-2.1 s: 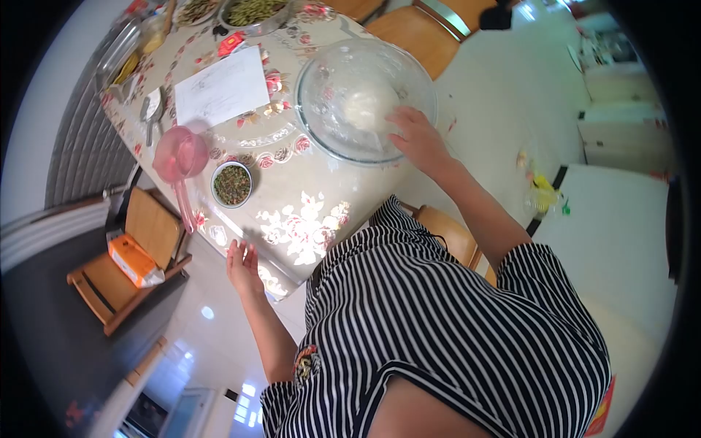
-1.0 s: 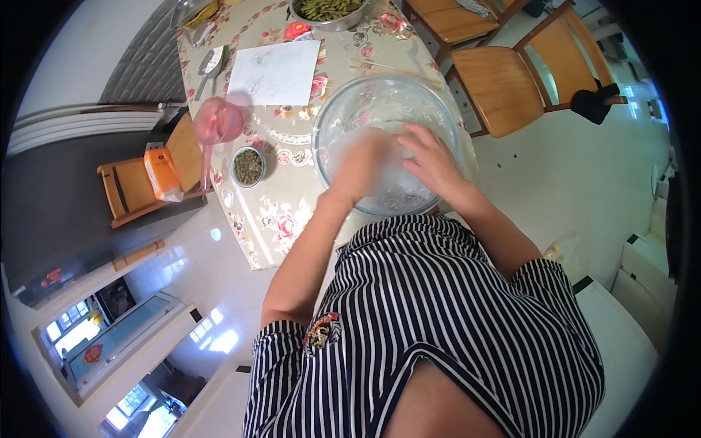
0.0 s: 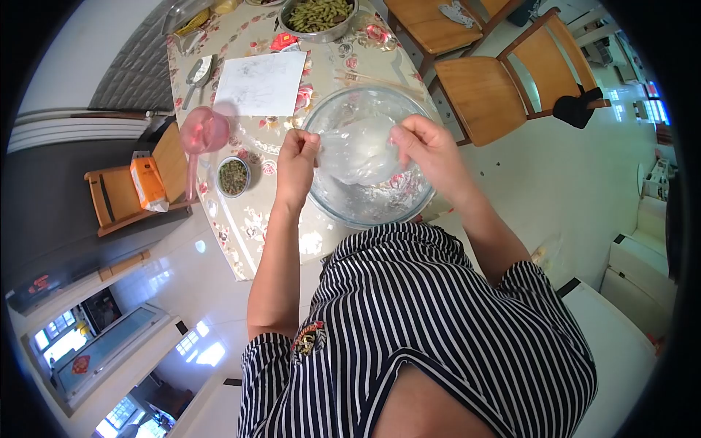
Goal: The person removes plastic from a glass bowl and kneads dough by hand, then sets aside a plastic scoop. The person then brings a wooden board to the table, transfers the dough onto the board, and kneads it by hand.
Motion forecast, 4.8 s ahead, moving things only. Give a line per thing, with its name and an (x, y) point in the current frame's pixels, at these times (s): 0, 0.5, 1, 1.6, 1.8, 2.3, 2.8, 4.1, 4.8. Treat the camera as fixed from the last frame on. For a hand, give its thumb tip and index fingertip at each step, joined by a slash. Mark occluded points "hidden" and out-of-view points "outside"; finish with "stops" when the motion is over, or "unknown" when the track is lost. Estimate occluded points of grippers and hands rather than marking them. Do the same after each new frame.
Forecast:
clear plastic bag: (357, 151) (370, 162) (360, 168) (372, 143) (354, 126) (304, 141) (259, 97) stops
ball of white dough: (365, 148) (365, 148) (365, 148) (365, 148) (365, 148) (365, 148) (375, 145) (377, 161) (370, 162)
left hand: (316, 135)/(316, 139) (362, 160)/(358, 162) (348, 186)/(325, 157) (351, 124)/(361, 108) (339, 112)/(353, 97) (316, 177)/(297, 147) (254, 138)/(230, 116) (366, 169)/(345, 144) (366, 173)/(345, 140)
right hand: (395, 130)/(395, 145) (378, 156)/(368, 139) (370, 163)/(359, 157) (396, 168)/(387, 134) (379, 149)/(381, 101) (343, 174)/(312, 145) (392, 122)/(393, 117) (353, 119)/(354, 127) (349, 136)/(348, 130)

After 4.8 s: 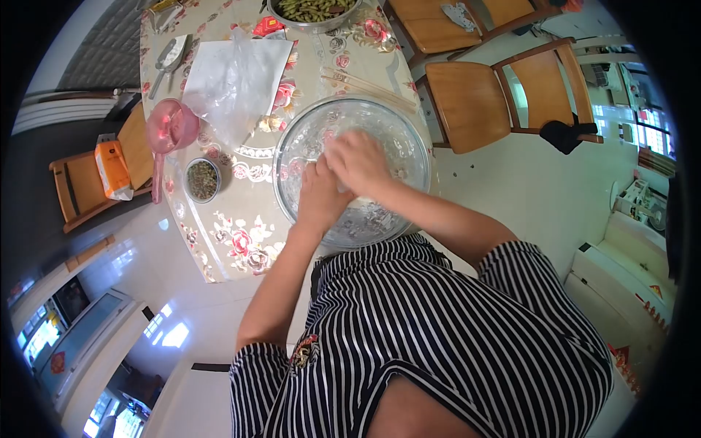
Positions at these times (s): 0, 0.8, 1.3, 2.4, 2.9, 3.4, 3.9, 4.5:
left hand: (348, 192)/(328, 154) (352, 192)/(336, 166) (355, 202)/(345, 168) (359, 199)/(341, 166) (355, 195)/(336, 155) (337, 174)/(323, 145) (333, 162)/(321, 132) (333, 165)/(323, 132)
right hand: (334, 153)/(333, 145) (339, 176)/(340, 168) (342, 178)/(340, 168) (345, 172)/(347, 166) (345, 149)/(346, 148) (329, 130)/(333, 139) (324, 133)/(325, 132) (331, 128)/(332, 133)

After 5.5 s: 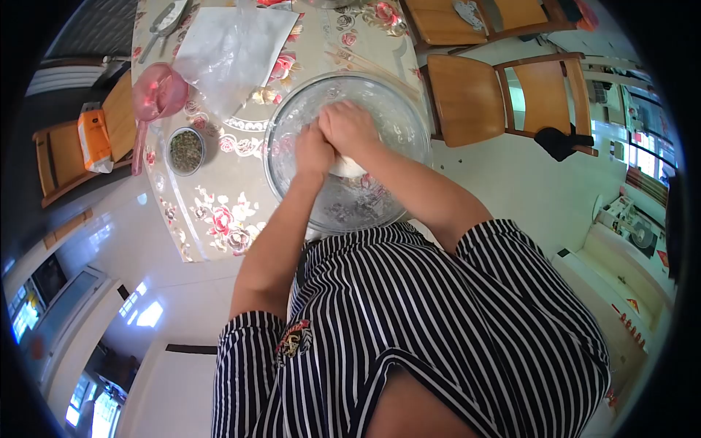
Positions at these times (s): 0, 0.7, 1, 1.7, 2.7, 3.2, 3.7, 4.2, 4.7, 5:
left hand: (330, 142)/(321, 118) (337, 145)/(329, 115) (335, 164)/(323, 141) (330, 143)/(321, 118) (337, 162)/(321, 132) (343, 167)/(325, 136) (348, 173)/(332, 138) (357, 170)/(349, 142) (348, 163)/(338, 130) (327, 148)/(314, 121)
right hand: (322, 116)/(328, 116) (336, 108)/(336, 111) (327, 149)/(327, 140) (322, 110)/(326, 108) (330, 148)/(331, 137) (332, 155)/(332, 144) (340, 152)/(339, 140) (340, 141)/(343, 136) (338, 122)/(340, 130) (315, 130)/(321, 124)

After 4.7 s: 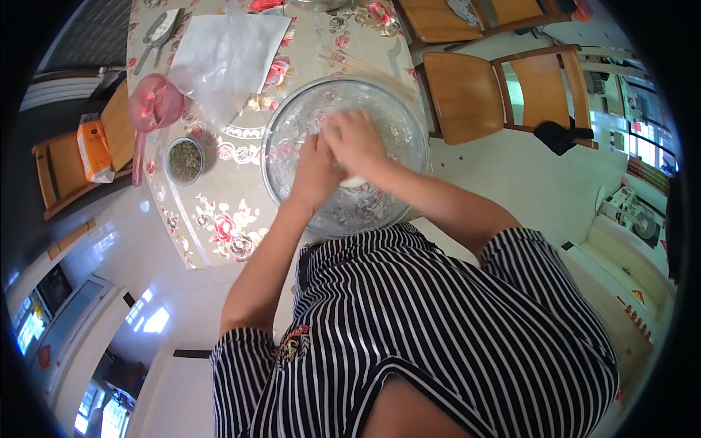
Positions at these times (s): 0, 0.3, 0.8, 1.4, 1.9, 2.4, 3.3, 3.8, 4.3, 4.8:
clear plastic bag: (221, 72) (221, 72) (221, 72) (221, 72) (221, 72) (221, 72) (221, 72) (221, 72) (223, 51) outside
ball of white dough: (349, 166) (348, 162) (355, 161) (350, 160) (355, 158) (351, 164) (354, 161) (351, 147) (345, 143) (343, 144)
left hand: (346, 168)/(335, 135) (324, 152)/(311, 126) (333, 164)/(316, 138) (328, 159)/(321, 144) (337, 167)/(325, 146) (344, 171)/(323, 146) (347, 160)/(330, 130) (343, 145)/(327, 117) (226, 81)/(208, 74) outside
right hand: (334, 127)/(336, 134) (312, 136)/(317, 129) (322, 147)/(318, 136) (317, 138)/(318, 130) (325, 151)/(327, 144) (329, 156)/(327, 144) (336, 119)/(341, 123) (332, 107)/(338, 106) (315, 141)/(318, 133) (321, 138)/(318, 122)

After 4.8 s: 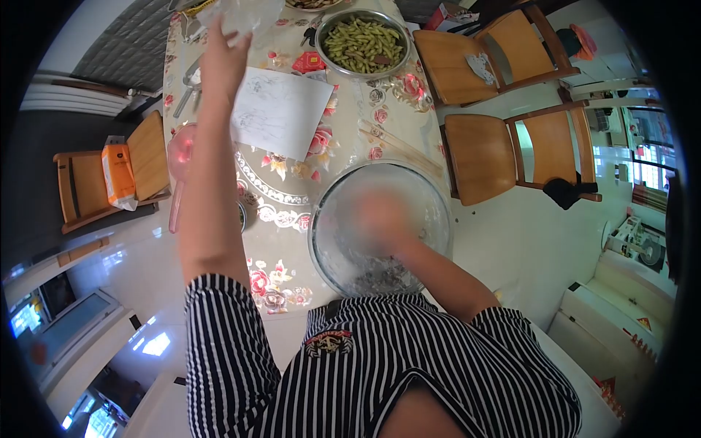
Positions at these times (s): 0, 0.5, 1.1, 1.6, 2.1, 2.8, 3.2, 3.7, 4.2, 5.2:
pink plastic scoop: (181, 153) (192, 157) (168, 154) (123, 260) (135, 347) (97, 359) (81, 346) (60, 320) (55, 312) (38, 249)
left hand: (252, 35)/(223, 18) (182, 218)/(165, 214) (171, 204)/(164, 204) (147, 312)/(143, 311) (160, 377)/(158, 375) (114, 374)/(115, 376) (93, 358)/(95, 360) (69, 329)/(70, 330) (62, 318)/(64, 319) (43, 255)/(43, 254)
right hand: (361, 213)/(359, 198) (456, 210)/(457, 201) (474, 204)/(467, 194) (324, 255)/(313, 243) (194, 344)/(191, 340) (109, 311)/(111, 308) (83, 327)/(84, 326) (74, 282)/(76, 280) (56, 284)/(56, 280) (57, 272)/(59, 271)

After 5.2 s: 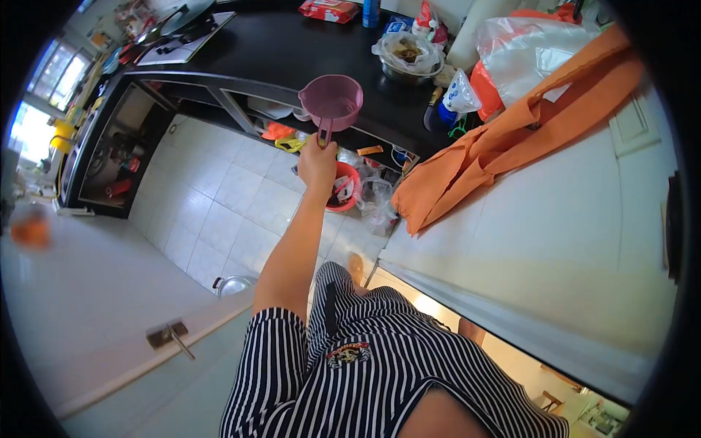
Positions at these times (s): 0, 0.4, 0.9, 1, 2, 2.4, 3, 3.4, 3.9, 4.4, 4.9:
pink plastic scoop: (331, 104) (345, 63) (349, 55) (349, 55) hidden hidden hidden hidden hidden hidden hidden
large wooden board: (466, 294) (466, 294) (466, 294) (466, 294) (466, 294) (476, 256) (456, 260) (460, 258) (470, 268) (466, 331) (487, 347)
left hand: (333, 143)/(320, 137) (348, 92)/(336, 87) (369, 132)/(366, 124) (381, 178)/(385, 178) (459, 314)/(455, 306) (489, 245)/(487, 230) (476, 241)/(465, 232) (466, 252)/(461, 245) (455, 297)/(452, 287) (432, 367)/(432, 355) (440, 366)/(448, 356)
right hand: (464, 310)/(463, 306) (460, 314)/(458, 313) (468, 315)/(467, 313) (474, 327)/(475, 320) (472, 360)/(473, 354) (451, 396)/(450, 393) (456, 400)/(453, 397) (479, 393)/(477, 390) (498, 374)/(497, 371) (486, 314)/(478, 320) (501, 346)/(496, 346)

